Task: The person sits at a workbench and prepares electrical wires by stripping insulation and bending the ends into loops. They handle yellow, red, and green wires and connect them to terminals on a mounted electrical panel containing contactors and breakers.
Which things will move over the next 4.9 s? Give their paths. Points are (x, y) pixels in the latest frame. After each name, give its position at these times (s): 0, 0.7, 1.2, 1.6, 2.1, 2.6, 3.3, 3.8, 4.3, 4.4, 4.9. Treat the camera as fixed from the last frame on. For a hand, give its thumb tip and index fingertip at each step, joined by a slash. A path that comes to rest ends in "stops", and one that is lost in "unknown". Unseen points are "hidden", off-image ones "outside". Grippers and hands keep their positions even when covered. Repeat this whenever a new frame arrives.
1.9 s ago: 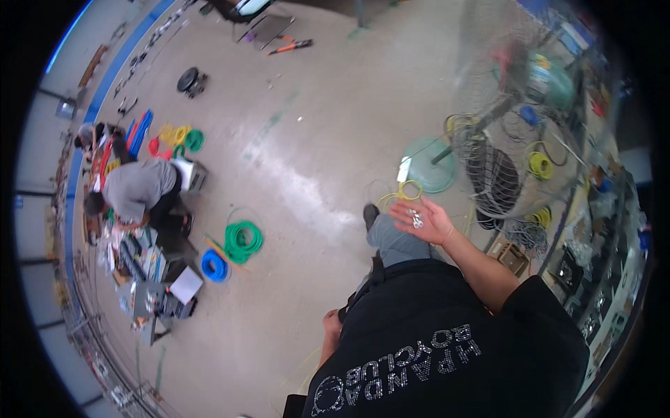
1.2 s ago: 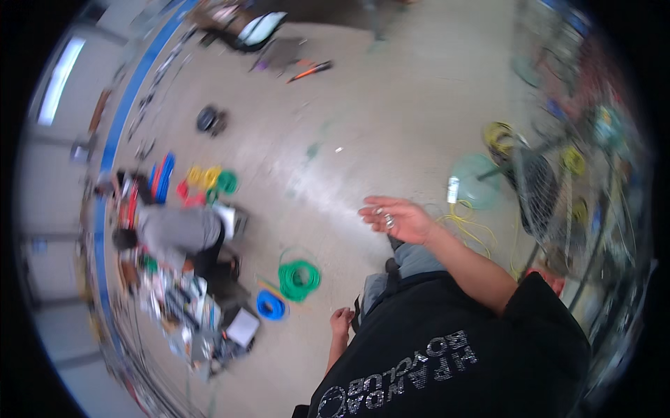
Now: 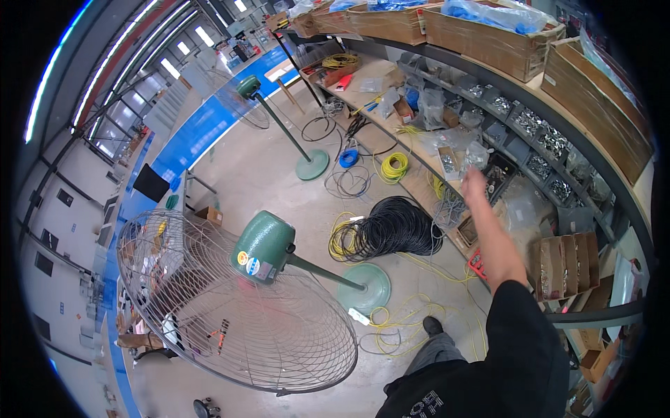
handful of metal cable lugs: hidden hidden (304, 360) (238, 361) hidden hidden hidden hidden hidden (150, 276) (150, 276)
black armchair with pale cushion: (262, 182) (262, 182) (262, 182) (262, 182) (262, 182) (262, 182) (262, 182) (262, 182) (168, 340) (168, 342) (185, 353)
left hand: (374, 387)/(375, 390) outside outside outside (233, 384)/(237, 384) (198, 360)/(201, 361) (177, 335)/(179, 336) (160, 323)/(162, 323) (155, 335)/(156, 337) (156, 337)/(157, 340) (163, 350)/(165, 353)
right hand: (469, 166)/(465, 171) (412, 318)/(413, 324) (305, 344)/(304, 350) (239, 357)/(242, 360) (203, 343)/(204, 344) (215, 293)/(215, 294) (166, 280)/(167, 280) (160, 280)/(161, 281) (156, 281)/(158, 280) (155, 280)/(157, 278) (156, 286)/(158, 286)

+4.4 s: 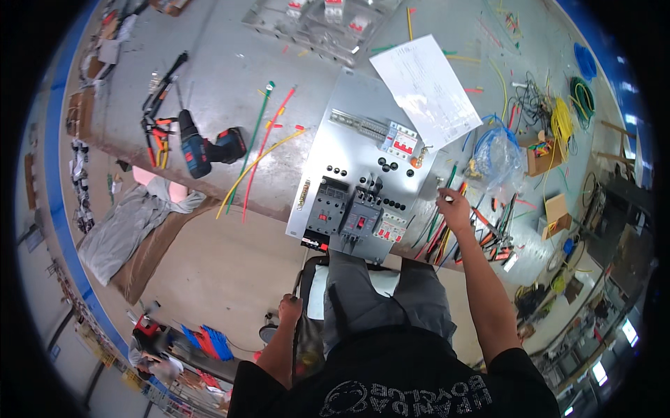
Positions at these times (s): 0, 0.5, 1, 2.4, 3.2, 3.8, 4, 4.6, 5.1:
yellow wire with ring lug: (253, 164) (253, 164) (253, 164) (253, 164) (269, 123) (349, 267) (359, 271) (363, 272) (320, 279)
black armchair with pale cushion: (319, 296) (348, 311) (347, 308) (287, 269) (291, 277) stops
left hand: (300, 297)/(290, 294) (294, 307)/(283, 300) (292, 284)/(284, 282) (289, 245)/(285, 236) (271, 168)/(270, 160) (349, 288)/(357, 282) (360, 290)/(366, 286) (365, 290)/(368, 284) (371, 283)/(374, 276)
right hand: (440, 199)/(439, 190) (449, 250)/(450, 247) (408, 317)/(405, 316) (413, 283)/(417, 283) (399, 275)/(401, 272) (369, 297)/(372, 295) (375, 296)/(378, 296) (374, 293)/(377, 291) (379, 282)/(381, 281)

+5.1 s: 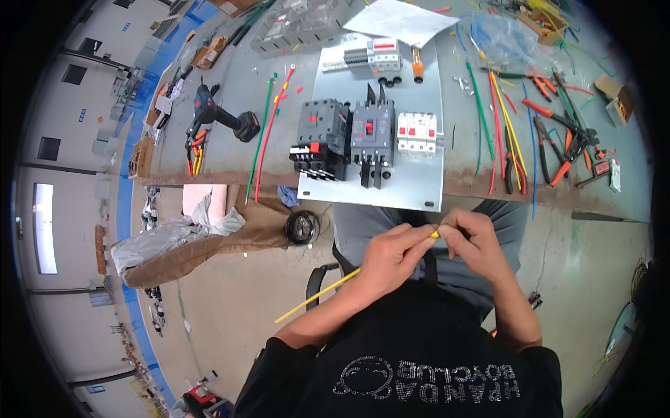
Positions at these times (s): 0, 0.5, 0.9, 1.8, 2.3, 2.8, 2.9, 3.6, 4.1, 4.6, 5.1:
yellow wire with ring lug: (356, 273) (410, 248) (392, 255) (399, 238) (412, 235) (425, 236) (393, 235) (307, 227) (324, 227) (321, 228) (327, 225)
left hand: (429, 246)/(431, 231) (411, 253)/(411, 249) (391, 260)/(391, 256) (387, 247)/(386, 245) (405, 241)/(412, 225) (396, 247)/(424, 229) (391, 250)/(421, 235) (368, 271)/(372, 266) (387, 277)/(387, 267) (385, 274)/(384, 264) (382, 271)/(388, 262)
right hand: (441, 235)/(447, 240) (420, 243)/(419, 244) (430, 223)/(430, 241) (484, 204)/(450, 211) (471, 217)/(432, 222) (469, 214)/(436, 242) (463, 217)/(436, 249) (405, 270)/(413, 297) (419, 242)/(399, 286) (412, 239)/(400, 288) (409, 237)/(403, 285)

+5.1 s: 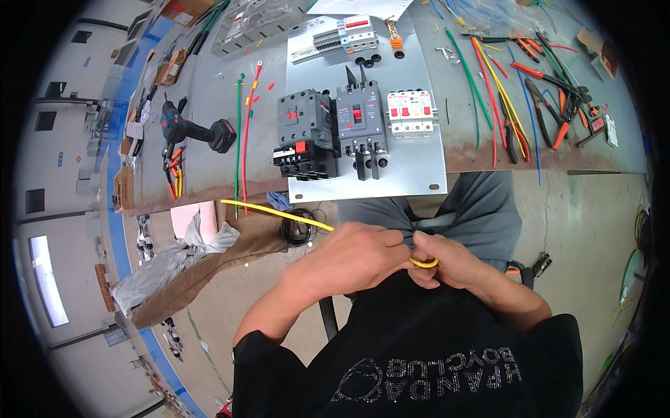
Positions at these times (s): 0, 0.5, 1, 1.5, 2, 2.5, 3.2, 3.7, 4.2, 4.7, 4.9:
yellow wire with ring lug: (329, 228) (331, 231) (329, 233) (319, 234) (321, 244) (330, 249) (318, 256) (319, 249) (400, 246) (396, 243) (400, 261)
left hand: (397, 266)/(402, 255) (385, 264)/(403, 253) (381, 265)/(398, 257) (388, 262)/(393, 252) (396, 256)/(400, 243) (403, 257)/(404, 246) (391, 252)/(387, 243) (391, 258)/(389, 249) (398, 249)/(394, 239) (394, 247)/(394, 237) (399, 264)/(401, 255)
right hand: (420, 225)/(421, 276) (420, 222)/(435, 271) (411, 231)/(433, 272) (420, 229)/(415, 262) (422, 224)/(426, 251) (434, 224)/(427, 254) (410, 219)/(412, 250) (382, 226)/(409, 243) (399, 205)/(422, 234) (407, 229)/(391, 210) (421, 265)/(393, 222)

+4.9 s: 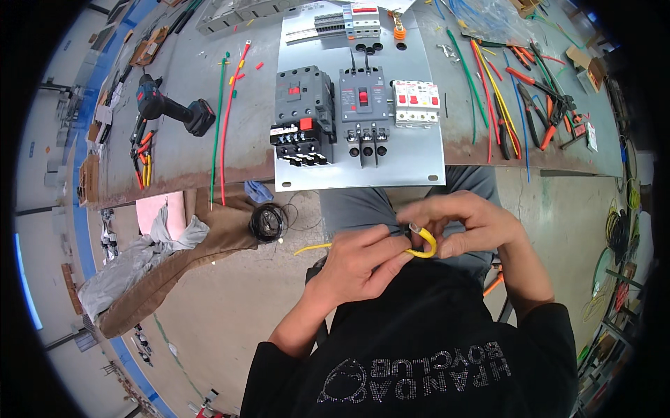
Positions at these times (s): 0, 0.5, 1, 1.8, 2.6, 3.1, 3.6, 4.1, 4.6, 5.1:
yellow wire with ring lug: (410, 252) (425, 278) (418, 278) (437, 274) (440, 288) (414, 246) (391, 217) (391, 197) (384, 187) (386, 192)
black and red pliers: (505, 137) (505, 137) (505, 137) (505, 137) (505, 137) (505, 137) (505, 137) (505, 137) (514, 132) (565, 114)
left hand: (406, 256)/(409, 246) (416, 281)/(422, 270) (410, 283)/(415, 269) (426, 280)/(431, 267) (419, 292)/(433, 279) (409, 251)/(411, 243) (389, 228)/(393, 229) (397, 213)/(400, 206) (390, 202)/(392, 192) (393, 206)/(394, 197)
right hand: (437, 255)/(404, 211) (453, 293)/(443, 271) (440, 303)/(449, 274) (482, 228)/(407, 245) (431, 233)/(428, 271) (442, 216)/(428, 211) (500, 156)/(509, 145) (504, 140)/(514, 132) (518, 124)/(519, 114) (555, 108)/(557, 100)

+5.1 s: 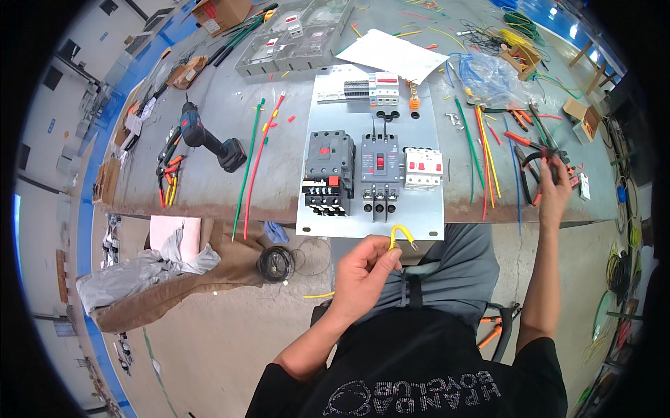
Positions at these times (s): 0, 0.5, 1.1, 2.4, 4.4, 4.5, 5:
yellow wire with ring lug: (393, 242) (396, 255) (401, 262) (404, 262) (387, 293) (372, 292) (288, 188)
black and red pliers: (553, 169) (435, 279) (435, 278) (432, 283) (436, 291) (445, 290) (425, 263)
left hand: (397, 254)/(398, 247) (396, 265)/(399, 260) (401, 272)/(404, 267) (400, 269)/(399, 261) (388, 297)/(387, 287) (367, 294)/(364, 285) (283, 222)/(288, 230)
right hand: (545, 165)/(548, 157) (440, 296)/(429, 286) (436, 291)/(429, 272) (427, 301)/(420, 285) (425, 305)/(426, 295) (430, 300)/(431, 292) (424, 279)/(412, 269)

